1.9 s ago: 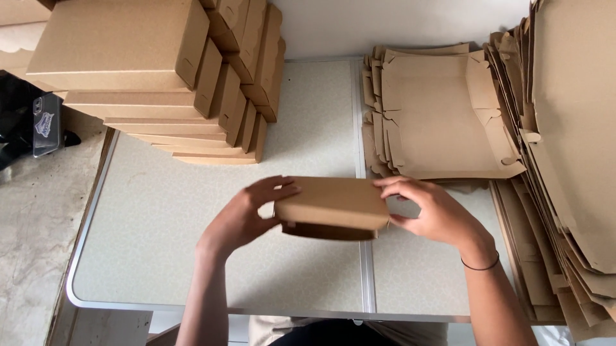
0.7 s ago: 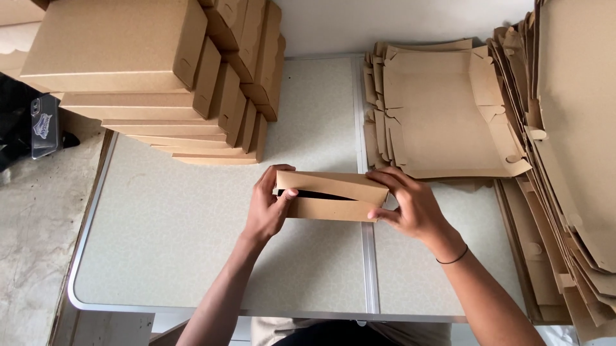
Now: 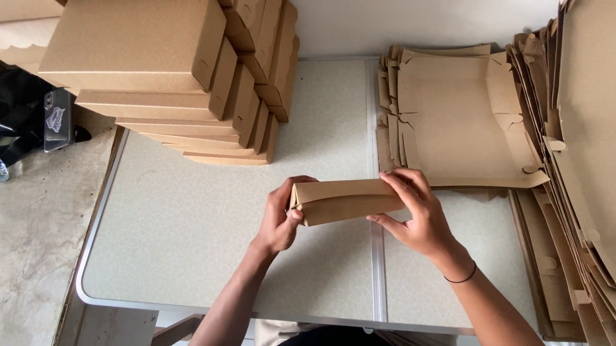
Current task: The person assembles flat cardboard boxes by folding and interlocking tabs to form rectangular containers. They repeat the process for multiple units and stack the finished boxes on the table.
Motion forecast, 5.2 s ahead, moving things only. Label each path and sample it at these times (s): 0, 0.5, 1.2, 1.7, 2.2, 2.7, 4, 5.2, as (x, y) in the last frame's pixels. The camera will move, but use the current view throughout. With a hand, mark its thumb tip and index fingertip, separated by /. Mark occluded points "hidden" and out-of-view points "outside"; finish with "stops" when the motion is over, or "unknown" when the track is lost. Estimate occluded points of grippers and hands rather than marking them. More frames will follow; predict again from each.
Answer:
small brown cardboard box: (348, 201) (345, 210) (362, 162) (61, 19) (48, 23) (30, 22) (121, 43) outside
stack of small brown cardboard boxes: (175, 101) (175, 101) (175, 101) (175, 101) (175, 101) (175, 101) (178, 151) (95, 180)
left hand: (297, 213)/(316, 181) (317, 237)/(310, 196) (324, 205)/(303, 168) (324, 204)/(318, 175) (326, 204)/(322, 178) (322, 203)/(321, 181) (150, 177)/(148, 163) (70, 165)/outside
right hand: (371, 216)/(380, 175) (365, 225)/(372, 181) (409, 195)/(438, 176) (193, 70)/(134, 40) (139, 74)/(90, 37) (176, 115)/(166, 32) (235, 173)/(243, 151) (160, 182)/(176, 157)

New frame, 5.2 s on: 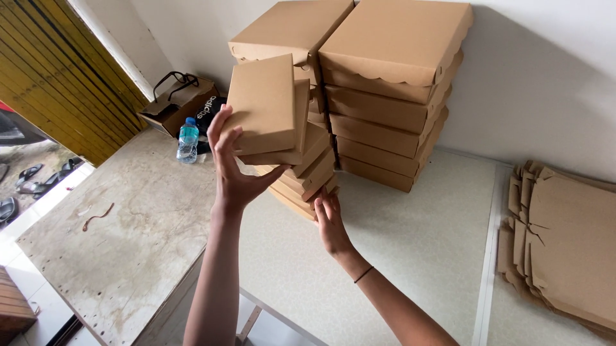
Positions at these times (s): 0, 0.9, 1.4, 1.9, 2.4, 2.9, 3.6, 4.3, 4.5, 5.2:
small brown cardboard box: (263, 104) (254, 99) (266, 83) stops
stack of small brown cardboard boxes: (296, 173) (292, 167) (285, 159) (288, 155) (286, 153) (285, 153) (307, 150) stops
left hand: (290, 160)/(241, 127) (286, 151)/(266, 122) (305, 140)/(277, 103) (280, 130)/(254, 90) (254, 112)/(215, 90) (250, 119)/(211, 102) (382, 243)/(357, 211) (585, 267)/(553, 220) (588, 274)/(562, 230) (571, 263)/(550, 232)
right hand: (316, 191)/(321, 180) (311, 185)/(313, 171) (307, 187)/(311, 172) (306, 185)/(314, 169) (308, 184)/(314, 170) (320, 182)/(325, 176) (524, 309)/(525, 270) outside outside outside

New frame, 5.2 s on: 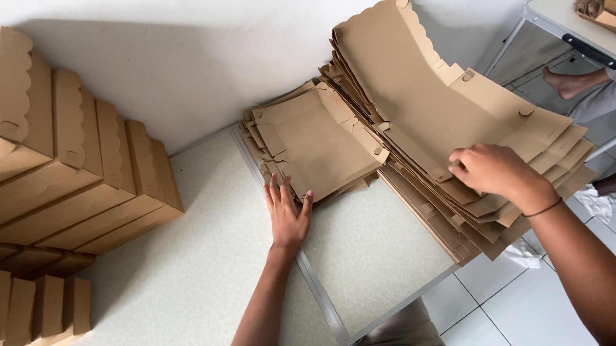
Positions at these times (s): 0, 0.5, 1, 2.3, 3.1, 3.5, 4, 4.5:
large cardboard box blank with scalloped lid: (443, 108) (444, 107) (417, 128) (429, 110) (251, 223) (238, 219) (236, 206) (225, 204)
left hand: (310, 192)/(291, 176) (311, 195)/(302, 191) (331, 194)/(328, 180) (362, 151)/(366, 147) (191, 275)/(185, 248) (154, 238)/(165, 211) (262, 261)/(255, 233) (276, 233)/(274, 222)
right hand: (454, 166)/(462, 171) (504, 131)/(514, 131) (459, 135)/(460, 133) (457, 159)/(456, 165) outside/(220, 340) (328, 226)/(303, 217) (295, 215)/(289, 215) (280, 224)/(273, 225)

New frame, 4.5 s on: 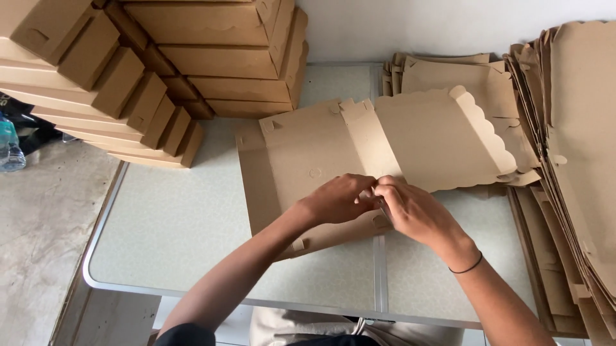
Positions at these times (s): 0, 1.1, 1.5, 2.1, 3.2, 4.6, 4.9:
large cardboard box blank with scalloped lid: (371, 154) (359, 153) (353, 155) (355, 159) (352, 159) (350, 170) (388, 145)
left hand: (379, 206)/(380, 194) (364, 193)/(366, 191) (352, 202)/(354, 207) (355, 202)/(361, 206) (352, 206)/(352, 206) (345, 279)/(334, 216) (320, 247)/(322, 238)
right hand: (385, 199)/(380, 196) (370, 211)/(370, 211) (367, 208)/(367, 210) (365, 206)/(368, 209) (366, 210)/(362, 209) (400, 194)/(389, 190) (420, 179)/(417, 172)

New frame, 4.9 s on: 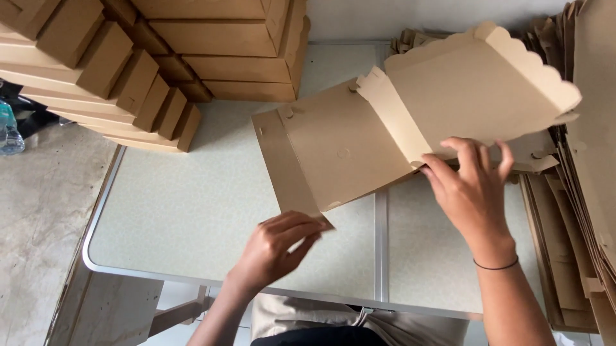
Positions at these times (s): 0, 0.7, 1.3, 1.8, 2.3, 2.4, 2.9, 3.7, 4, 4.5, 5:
large cardboard box blank with scalloped lid: (395, 130) (392, 129) (401, 122) (397, 115) (397, 114) (399, 115) (400, 110) (400, 107) (401, 106) (400, 107) (393, 118)
left hand: (321, 237)/(323, 228) (295, 206)/(296, 209) (365, 186)/(360, 188) (338, 191)/(349, 190) (344, 190)/(351, 189) (344, 191)/(352, 189) (346, 186)/(351, 184) (348, 188)/(356, 186) (347, 190)/(354, 188) (346, 192)/(355, 194) (344, 210)/(359, 190)
right hand: (428, 166)/(425, 159) (345, 207)/(342, 207) (361, 198)/(360, 204) (357, 200)/(353, 203) (361, 197)/(357, 201) (361, 196)/(357, 201) (363, 192)/(360, 198) (360, 191)/(360, 199) (358, 194)/(359, 200) (354, 196)/(359, 201) (352, 218)/(353, 224)

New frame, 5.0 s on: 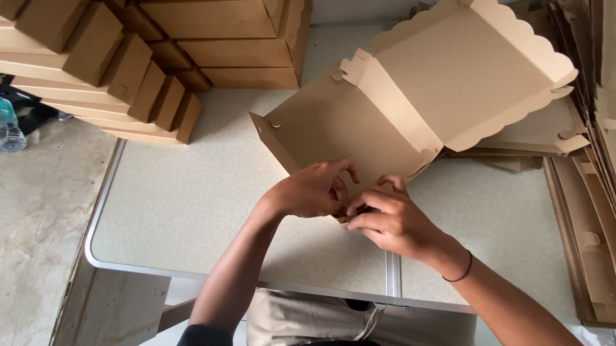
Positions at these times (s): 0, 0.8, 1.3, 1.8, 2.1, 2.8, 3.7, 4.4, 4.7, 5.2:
large cardboard box blank with scalloped lid: (393, 113) (386, 113) (384, 161) (416, 203) (370, 274) (356, 183) (311, 140) (312, 131) (308, 135) (304, 141)
left hand: (342, 211)/(358, 191) (336, 194)/(356, 174) (258, 187)/(303, 176) (336, 264)/(338, 261) outside/(357, 342) (391, 247)/(404, 246) (369, 161)/(364, 154) (372, 160)/(367, 166) (376, 168)/(366, 164) (373, 165)/(369, 164)
right hand: (351, 220)/(352, 226) (352, 222)/(351, 223) (551, 188)/(537, 184) outside (553, 333)/(581, 205) (478, 214)/(447, 176) (403, 156)/(399, 149) (389, 165)/(388, 165) (384, 162)/(381, 162) (389, 160)/(385, 164)

